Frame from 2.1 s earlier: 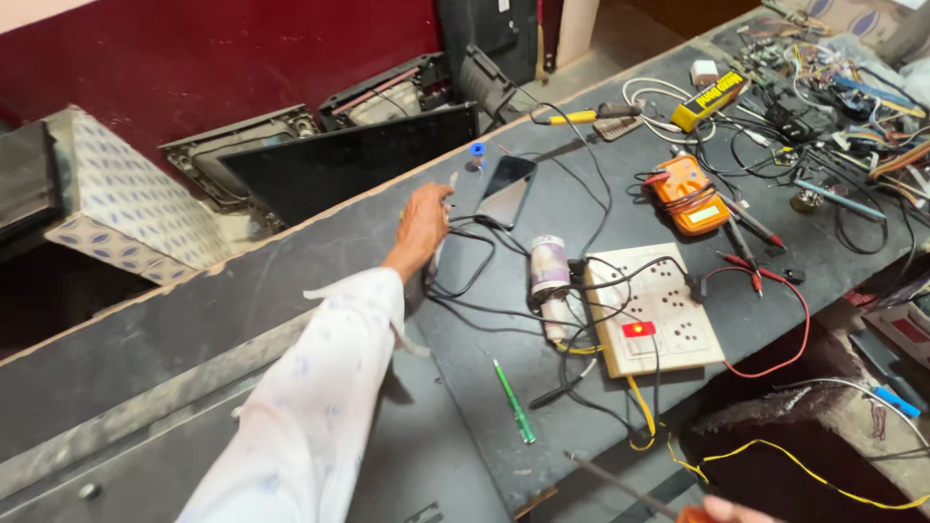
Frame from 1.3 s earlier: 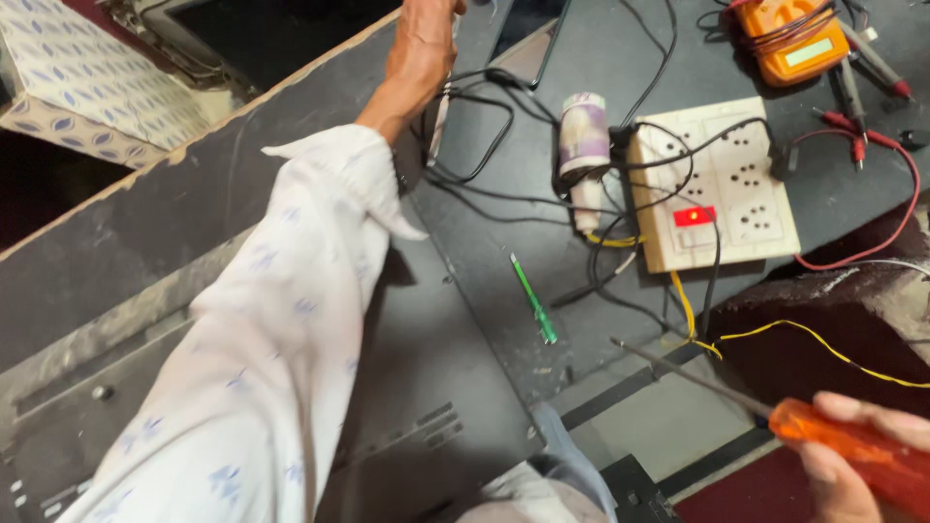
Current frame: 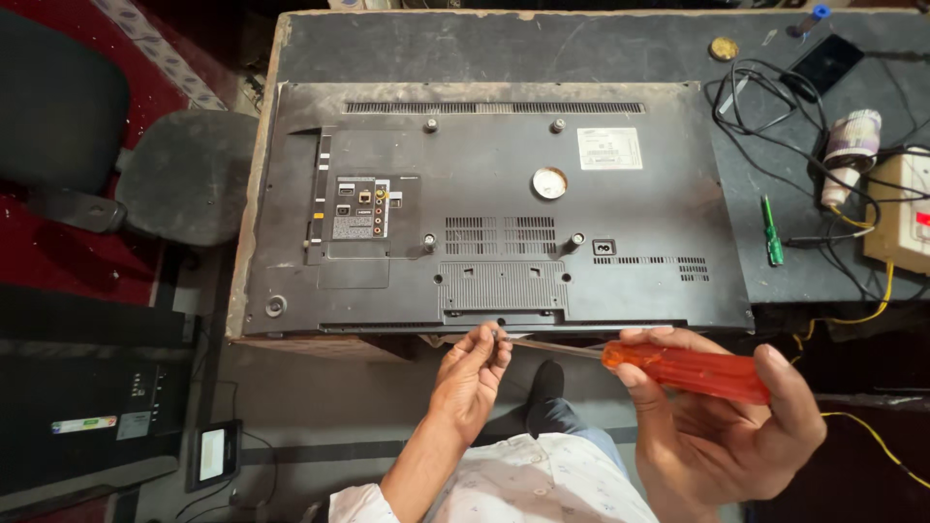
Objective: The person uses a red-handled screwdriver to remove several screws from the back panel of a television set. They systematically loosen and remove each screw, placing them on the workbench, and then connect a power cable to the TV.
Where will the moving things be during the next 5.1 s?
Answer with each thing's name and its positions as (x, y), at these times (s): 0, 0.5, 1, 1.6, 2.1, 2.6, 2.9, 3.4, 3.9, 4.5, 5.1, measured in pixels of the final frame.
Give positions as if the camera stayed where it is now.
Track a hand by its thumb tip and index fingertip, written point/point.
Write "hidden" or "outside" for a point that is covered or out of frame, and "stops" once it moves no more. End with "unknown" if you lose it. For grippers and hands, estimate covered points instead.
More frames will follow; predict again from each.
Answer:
red-handled screwdriver: (632, 359) (602, 352) (613, 348) (577, 339) (575, 332) (540, 317) (539, 312) (517, 303) (513, 300) (509, 302) (505, 310)
small screw: (503, 338) (497, 338) (502, 341) (502, 342) (503, 332) (479, 325) (483, 322) hidden hidden hidden hidden
left hand: (485, 331)/(494, 332) (484, 336)/(494, 336) (489, 337)/(498, 338) (493, 341)/(496, 338) (495, 336)/(497, 328) (483, 339)/(482, 314) (484, 341)/(483, 319) (501, 326)/(498, 310) stops
right hand: (631, 360)/(751, 354) (607, 357)/(702, 342) (612, 346)/(716, 320) (572, 346)/(638, 300) (568, 336)/(629, 291) (539, 322)/(574, 277) (530, 319)/(567, 271) (507, 317)/(518, 254) (503, 316)/(506, 252) (497, 317)/(503, 252) (494, 312)/(497, 247)

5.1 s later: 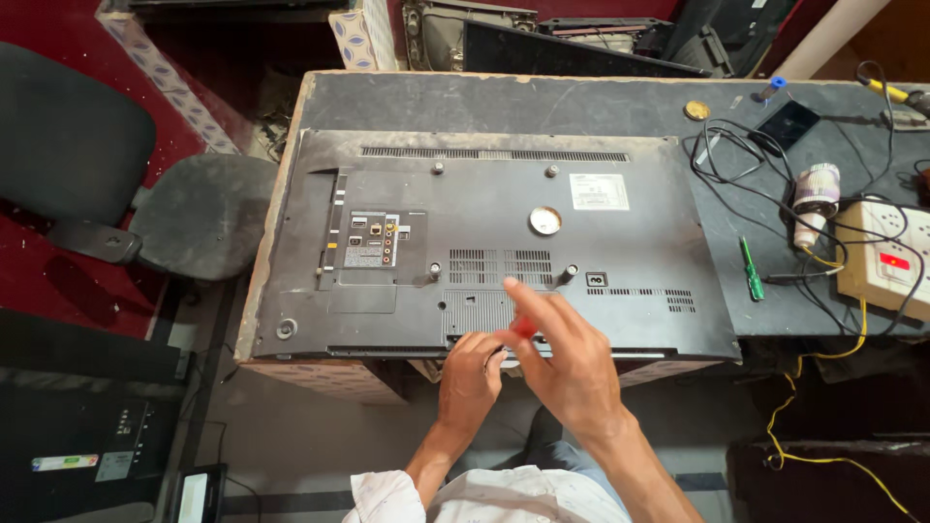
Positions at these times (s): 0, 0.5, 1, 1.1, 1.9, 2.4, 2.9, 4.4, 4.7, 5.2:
red-handled screwdriver: (520, 330) (516, 329) (522, 323) (518, 328) (514, 331) (518, 322) (516, 333) (671, 331) (838, 270) (835, 197)
small round metal lid: (545, 221) (545, 221) (545, 221) (545, 221) (545, 221) (545, 221) (545, 221) (545, 221) (545, 221) (519, 243)
left hand: (504, 356)/(506, 339) (502, 356)/(507, 340) (504, 356)/(508, 338) (503, 356)/(508, 340) (503, 355)/(507, 340) (491, 368)/(479, 320) (485, 372)/(487, 329) (492, 308)/(476, 274) (541, 258)/(508, 215) (514, 258)/(499, 224)
right hand: (508, 333)/(514, 271) (512, 340)/(511, 283) (512, 339)/(517, 285) (512, 339)/(512, 285) (509, 340)/(506, 290) (509, 335)/(513, 285) (507, 345)/(520, 298) (736, 347)/(720, 315) (856, 253)/(911, 260) (832, 181)/(833, 171)

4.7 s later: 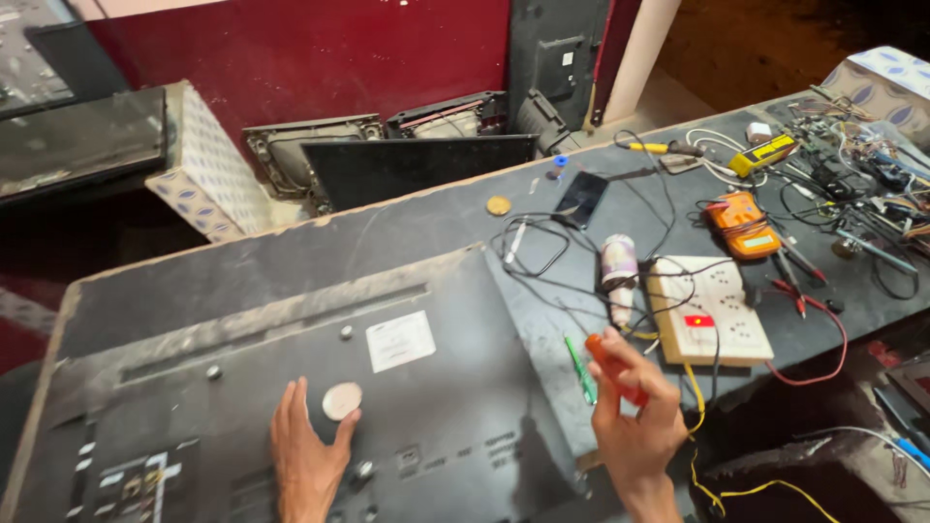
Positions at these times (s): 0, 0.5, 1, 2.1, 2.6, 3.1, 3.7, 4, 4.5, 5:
red-handled screwdriver: (606, 359) (614, 254) (619, 193) (607, 197) stops
small round metal lid: (341, 401) (335, 393) (554, 315) (543, 302) stops
black power cable: (545, 254) (545, 254) (545, 254) (581, 241) (515, 255) (416, 287) (427, 305) (467, 255) (475, 249) (479, 244)
left hand: (350, 413)/(298, 381) (342, 404)/(313, 376) (551, 331)/(552, 295) (578, 238)/(595, 224) (439, 252)/(443, 236) outside outside outside outside outside
right hand: (593, 359)/(627, 368) (609, 237)/(605, 230) (602, 223)/(597, 215) (639, 308)/(660, 288) (542, 310)/(542, 310) (248, 510)/(252, 495) (295, 449)/(294, 441) (439, 394)/(448, 388) (434, 400)/(442, 396) (432, 411)/(434, 402)

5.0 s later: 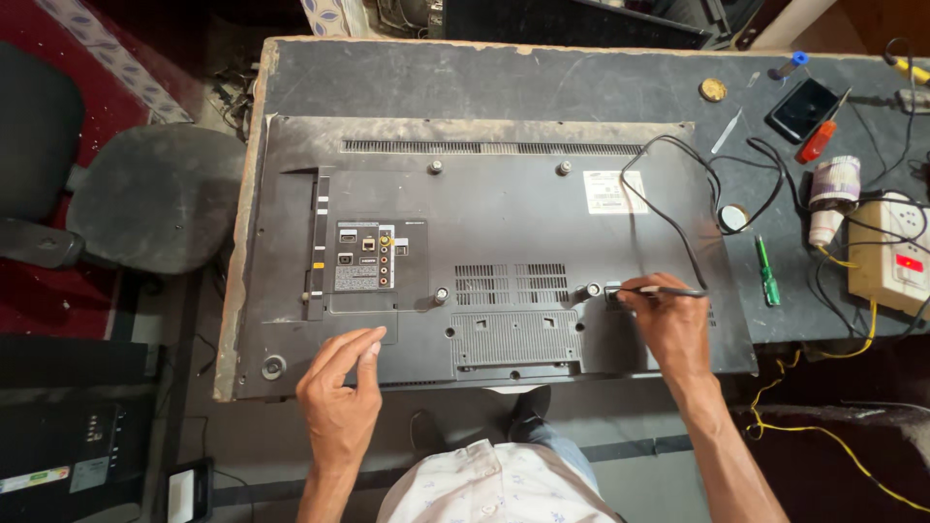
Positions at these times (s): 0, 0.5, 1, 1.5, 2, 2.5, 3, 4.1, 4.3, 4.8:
black flat-screen television: (491, 254) (491, 254) (491, 254) (491, 254) (491, 254) (491, 254) (491, 254) (514, 253) (510, 251) (494, 261)
black power cable: (680, 145) (677, 140) (656, 157) (656, 157) (689, 158) (674, 140) stops
left hand: (373, 345)/(377, 329) (408, 338)/(414, 323) (412, 339)/(416, 327) (500, 332)/(502, 322) (513, 339)/(511, 329) (565, 376)/(566, 361) (368, 435)/(346, 402) (293, 398)/(273, 351) (288, 399)/(271, 353) (283, 408)/(243, 350)
right hand: (621, 291)/(627, 283) (616, 287)/(624, 281) (712, 342)/(710, 328) outside outside unknown

